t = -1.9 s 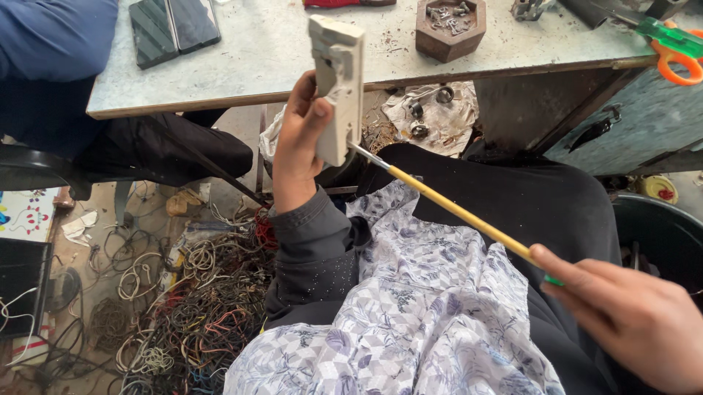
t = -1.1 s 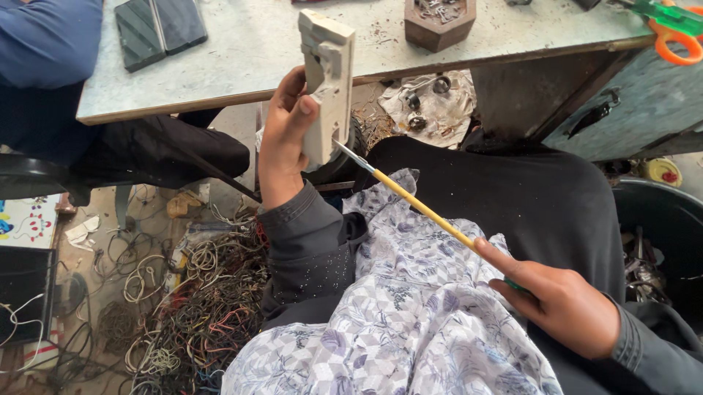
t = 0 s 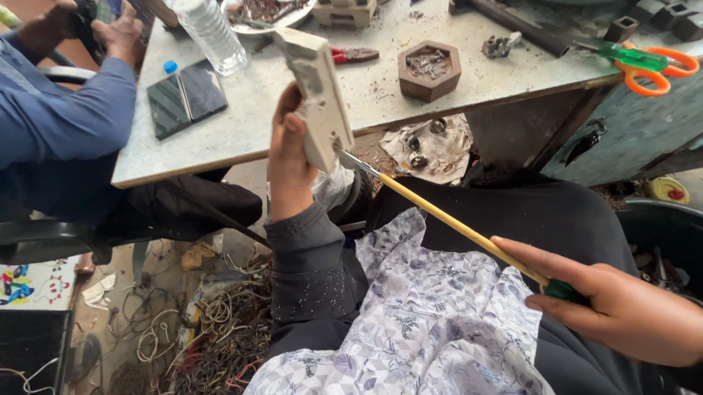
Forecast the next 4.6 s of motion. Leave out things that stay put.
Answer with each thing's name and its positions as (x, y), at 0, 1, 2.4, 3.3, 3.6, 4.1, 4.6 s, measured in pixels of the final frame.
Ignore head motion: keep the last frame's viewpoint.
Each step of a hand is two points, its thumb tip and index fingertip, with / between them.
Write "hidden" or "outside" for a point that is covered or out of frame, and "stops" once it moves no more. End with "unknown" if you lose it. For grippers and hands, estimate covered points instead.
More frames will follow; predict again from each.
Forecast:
white ceramic fuse holder: (317, 99) (327, 92) (311, 92) (266, 134) (271, 148) (265, 137) (259, 126)
long yellow screwdriver with green handle: (467, 232) (489, 208) (503, 192) (484, 158) (416, 205) (427, 212) (520, 188)
left hand: (294, 123)/(320, 77) (302, 107)/(321, 71) (285, 111)/(298, 72) (202, 138)/(294, 98) (200, 156)/(291, 109) (196, 149)/(293, 101) (205, 142)/(290, 91)
right hand: (525, 301)/(496, 237) (582, 263)/(556, 226) (619, 259)/(604, 198) (538, 227)/(521, 198) (487, 245)/(456, 246) (502, 243)/(469, 257) (585, 255)/(544, 253)

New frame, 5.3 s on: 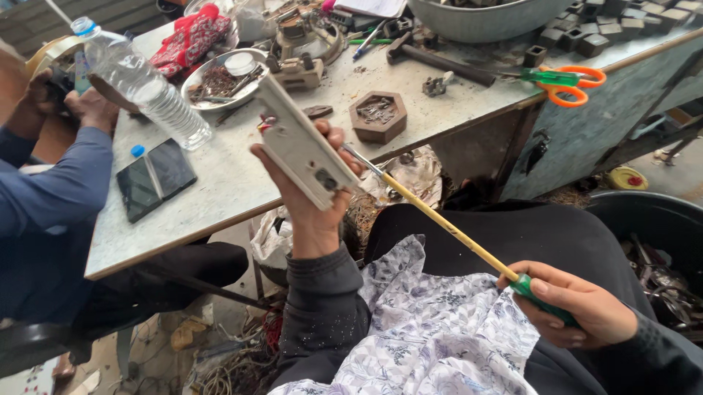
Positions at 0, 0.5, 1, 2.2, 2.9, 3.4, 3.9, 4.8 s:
white ceramic fuse holder: (305, 144) (289, 139) (292, 137) (321, 142) (309, 142) (322, 143) (327, 142) (307, 142)
long yellow screwdriver with green handle: (456, 234) (468, 246) (459, 249) (469, 248) (457, 249) (466, 249) (464, 240) (457, 228)
left hand: (252, 151)/(319, 129) (247, 158)/(297, 128) (254, 161)/(295, 125) (301, 170)/(319, 125) (282, 172)/(306, 123) (302, 174)/(317, 123) (314, 166)/(321, 124) (295, 167)/(304, 126)
right hand: (537, 277)/(503, 281) (563, 295)/(543, 278) (554, 290)/(529, 290) (571, 286)/(551, 277) (547, 296)/(525, 280) (563, 293)/(538, 273) (544, 289)/(546, 265) (531, 277)/(539, 244)

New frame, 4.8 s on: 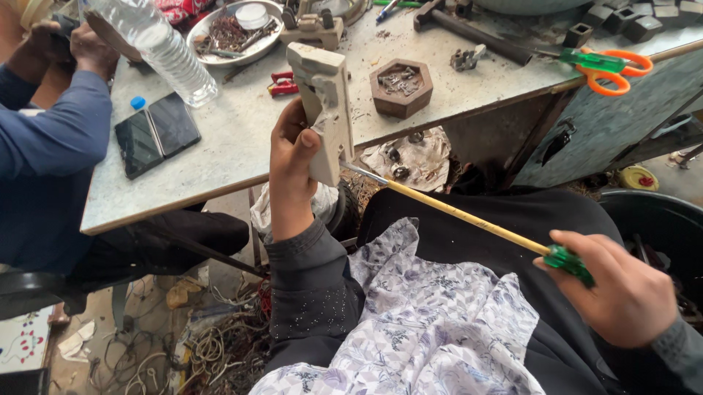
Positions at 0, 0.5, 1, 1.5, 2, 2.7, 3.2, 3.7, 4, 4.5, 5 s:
white ceramic fuse holder: (324, 113) (292, 125) (276, 136) (219, 162) (192, 177) (192, 182) (170, 179) (306, 156) (335, 160) (387, 179) (381, 198)
long yellow screwdriver with green handle: (472, 218) (448, 220) (433, 223) (400, 227) (379, 232) (376, 235) (350, 149) (273, 137) stops
left hand: (310, 140)/(320, 95) (274, 155)/(289, 107) (259, 165)/(273, 118) (202, 197)/(216, 143) (171, 215)/(188, 156) (154, 219)/(187, 159) (115, 212)/(172, 156) (261, 166)/(314, 138) (300, 164)/(341, 147) (371, 182)/(392, 165) (354, 194)/(391, 185)
right hand: (543, 275)/(555, 242) (531, 268)/(533, 233) (512, 261)/(516, 226) (487, 259)/(483, 227) (467, 255)/(463, 232) (479, 251)/(458, 229) (403, 169)/(389, 150) (370, 186)/(362, 176) (360, 202)/(357, 190) (409, 226)/(402, 214) (413, 244)/(404, 235)

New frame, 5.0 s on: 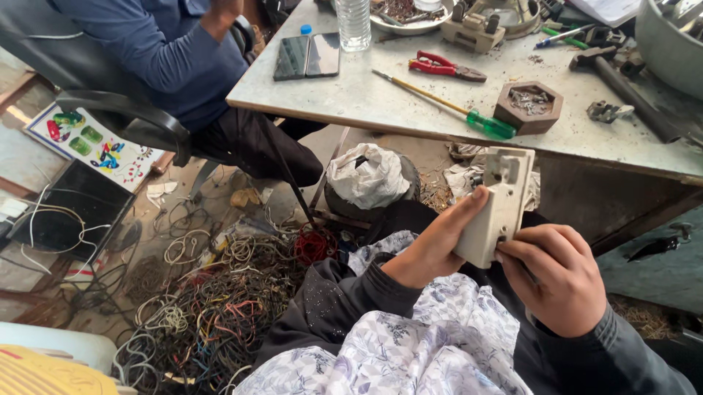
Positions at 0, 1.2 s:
white ceramic fuse holder: (497, 206) (404, 145)
left hand: (475, 190)/(505, 203) (371, 143)/(404, 132)
right hand: (505, 259)/(504, 246) (504, 143)/(493, 122)

